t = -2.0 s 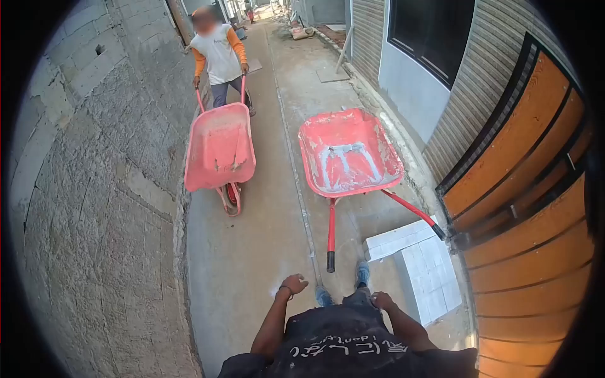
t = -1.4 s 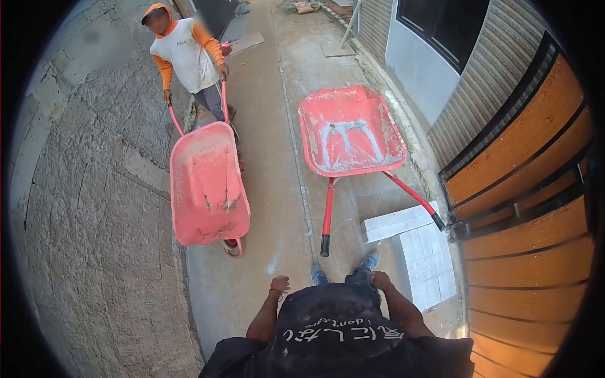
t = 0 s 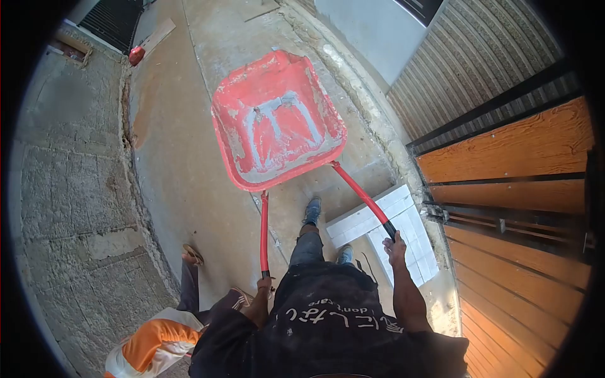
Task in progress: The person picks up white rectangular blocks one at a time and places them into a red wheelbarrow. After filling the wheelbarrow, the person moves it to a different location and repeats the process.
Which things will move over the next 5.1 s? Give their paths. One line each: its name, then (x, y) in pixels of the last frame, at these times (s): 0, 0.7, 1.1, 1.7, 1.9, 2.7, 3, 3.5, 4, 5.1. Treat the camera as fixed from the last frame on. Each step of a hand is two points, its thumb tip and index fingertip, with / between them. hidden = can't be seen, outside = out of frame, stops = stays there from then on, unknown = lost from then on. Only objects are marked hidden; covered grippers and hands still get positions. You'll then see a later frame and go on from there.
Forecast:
red wheelbarrow with cement stains: (278, 121) (286, 85) (295, 88) (269, 99) stops
white rectangular block: (367, 211) (367, 211) (367, 211) (367, 211) (367, 211) (363, 208) (368, 213) (356, 226) (350, 233) (312, 265)
left hand: (271, 277)/(271, 278) (271, 229)/(267, 229) (277, 226)/(273, 227) (351, 223)/(342, 217) (338, 213)/(330, 219) (325, 214)/(328, 220) (322, 222)/(320, 237) (336, 218)/(341, 223) (327, 225)/(331, 230) (283, 283)/(287, 280)
right hand: (399, 231)/(391, 234) (369, 210)/(373, 210) (375, 267)/(379, 269) (407, 211)/(412, 211) (405, 192)/(413, 191) (396, 180)/(409, 181) (396, 186)/(403, 187) (366, 213)/(375, 214) (360, 212)/(373, 215) (329, 296)/(338, 282)

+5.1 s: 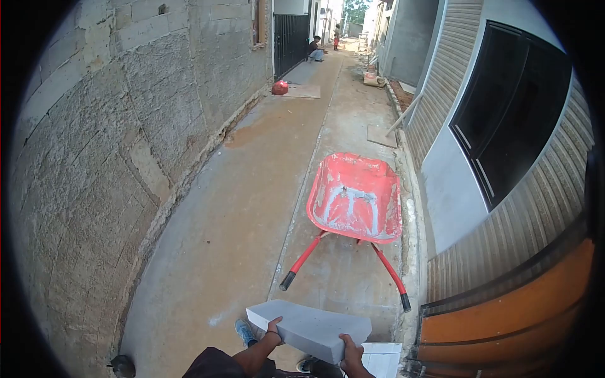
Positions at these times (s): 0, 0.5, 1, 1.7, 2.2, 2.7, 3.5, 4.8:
white rectangular block: (310, 327) (198, 321) (192, 267) (250, 174) (312, 153) (373, 174) (365, 196) (386, 203)
left hand: (283, 318)/(283, 321) (171, 324)/(181, 324) (163, 272)/(172, 277) (233, 153)/(236, 162) (313, 120)/(314, 128) (378, 138)/(377, 144) (323, 151)/(318, 155) (267, 155)/(267, 159)
right hand: (342, 336)/(349, 335) (195, 306)/(207, 309) (188, 234)/(199, 239) (268, 138)/(276, 153) (326, 121)/(328, 131) (382, 147)/(385, 156) (380, 206)/(379, 207) (267, 202)/(269, 207)

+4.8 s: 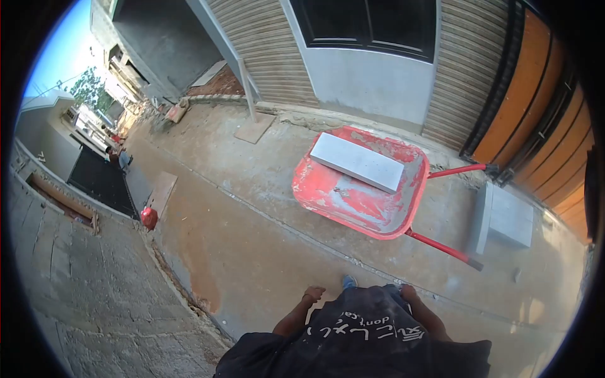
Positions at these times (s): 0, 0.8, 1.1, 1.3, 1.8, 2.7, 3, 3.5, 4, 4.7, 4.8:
white rectangular block: (481, 218) (481, 218) (481, 218) (481, 218) (481, 218) (481, 218) (482, 218) (484, 233) (492, 246) (485, 235) (485, 235)
left hand: (325, 289)/(324, 289) (478, 297)/(477, 292) (482, 291)/(474, 290) (500, 283)/(492, 284) (516, 239)/(511, 239) (508, 301)/(499, 305) (504, 306)/(495, 310) (503, 311)/(495, 314) (502, 310)/(496, 312) stops
right hand: (399, 295)/(402, 293) (456, 367)/(453, 370) (473, 344)/(470, 345) (482, 337)/(477, 338) (532, 282)/(531, 289) (478, 242)/(488, 242) (477, 241)/(485, 241) (491, 245)/(493, 246) (505, 235)/(503, 237) (494, 221)/(495, 207) (494, 227)/(495, 209)

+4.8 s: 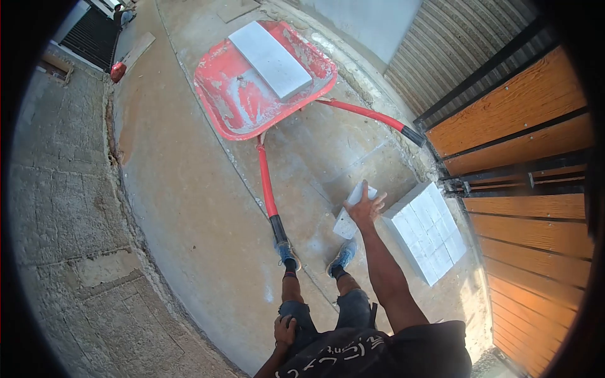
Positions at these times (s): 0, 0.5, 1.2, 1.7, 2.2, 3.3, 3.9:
white rectangular block: (354, 211) (363, 223) (327, 249) (299, 283) (241, 242) (182, 71) (226, 67)
left hand: (294, 320)/(289, 316) (272, 345)/(273, 343) (236, 350)/(237, 346) (173, 328)/(175, 327) (125, 239)/(130, 240) (155, 59)/(166, 59) (208, 49)/(214, 57)
right hand: (346, 203)/(367, 181) (365, 221)/(395, 220) (326, 285)/(335, 259) (276, 304)/(303, 287) (205, 248)/(225, 228) (150, 55)/(171, 52) (234, 67)/(243, 68)

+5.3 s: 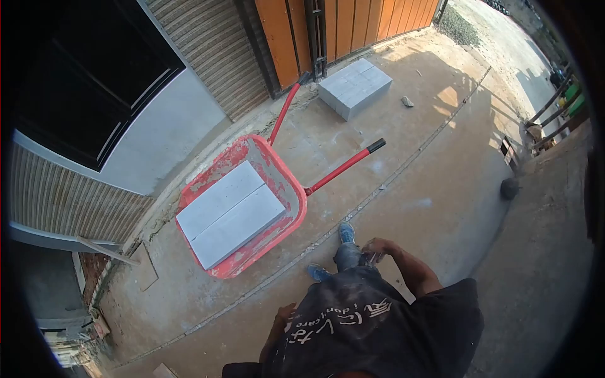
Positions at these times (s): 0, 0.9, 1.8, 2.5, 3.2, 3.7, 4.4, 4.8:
white rectangular block: (368, 98) (368, 98) (368, 98) (371, 97) (374, 103) (377, 101) (378, 108) (392, 95)
left hand: (295, 300)/(293, 299) (433, 163)/(425, 162) (380, 107)/(373, 113) (407, 94)/(406, 103) (410, 88)/(410, 97) (393, 85)/(394, 92) (363, 88)/(363, 93) (384, 84)/(383, 89)
right hand: (362, 250)/(363, 252) (458, 208)/(456, 210) (422, 74)/(424, 75) (384, 69)/(390, 70) (389, 71)/(391, 76) (390, 68)/(393, 75) (389, 70)/(393, 73) (404, 54)/(406, 58)

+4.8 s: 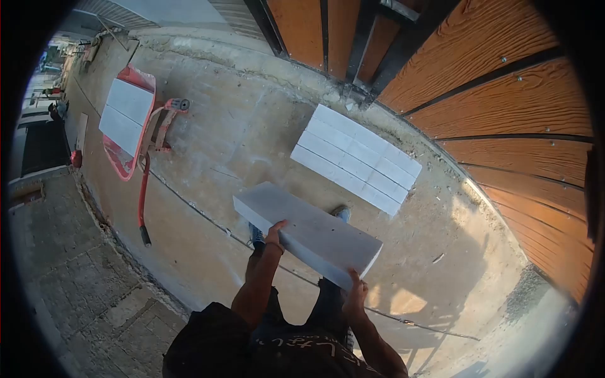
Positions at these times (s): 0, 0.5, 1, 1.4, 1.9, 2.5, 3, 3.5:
white rectangular block: (307, 232) (230, 313) (163, 334) (119, 291) (83, 194) (90, 142) (99, 135) (89, 130)
left hand: (284, 223)/(283, 220) (220, 308)/(228, 303) (176, 343)/(179, 336) (132, 307)/(136, 301) (91, 211)/(97, 208) (92, 146)/(101, 152) (98, 140)/(109, 146) (91, 176)/(103, 178)
right hand: (349, 273)/(350, 272) (249, 335)/(275, 324) (151, 340)/(156, 325) (104, 276)/(114, 259) (73, 155)/(85, 146) (95, 97)/(104, 96) (117, 86)/(126, 87) (116, 85)/(124, 86)

